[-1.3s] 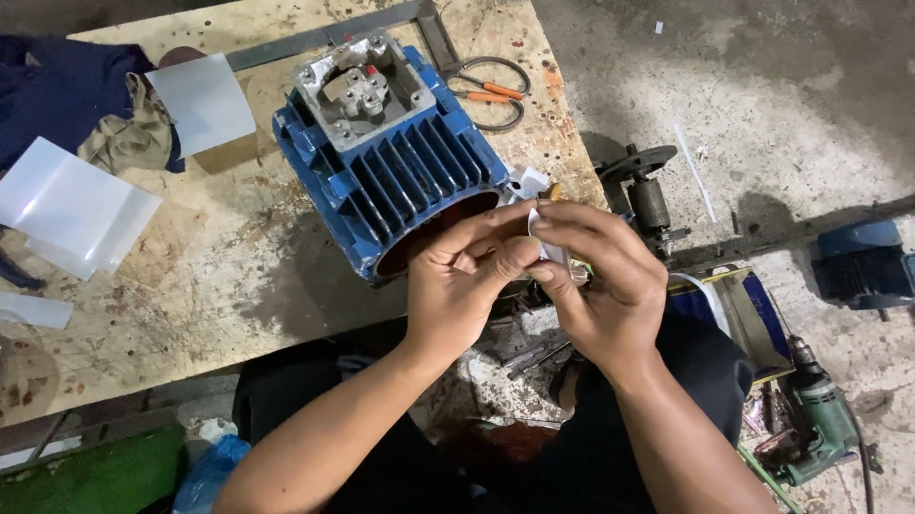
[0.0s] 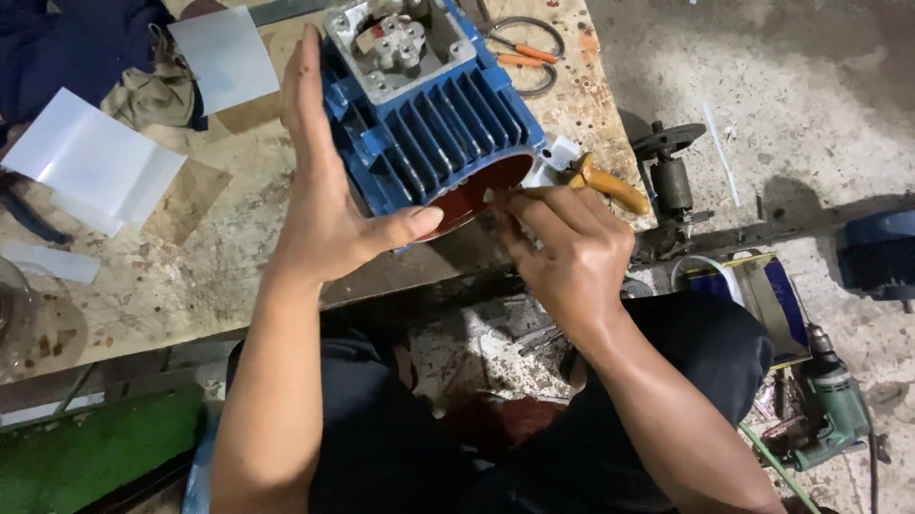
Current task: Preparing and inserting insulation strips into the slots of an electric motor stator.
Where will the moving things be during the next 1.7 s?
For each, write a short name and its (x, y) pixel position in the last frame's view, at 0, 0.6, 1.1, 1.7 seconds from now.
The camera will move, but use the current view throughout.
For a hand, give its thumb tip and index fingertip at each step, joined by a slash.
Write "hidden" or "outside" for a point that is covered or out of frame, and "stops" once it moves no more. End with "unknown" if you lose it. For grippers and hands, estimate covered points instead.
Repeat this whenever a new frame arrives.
left hand: (431, 217)/(307, 49) (493, 219)/(336, 72) (502, 226)/(390, 83) (485, 197)/(394, 81)
right hand: (502, 202)/(504, 200) (504, 161)/(501, 167) (496, 168)/(498, 174) (505, 186)/(505, 173)

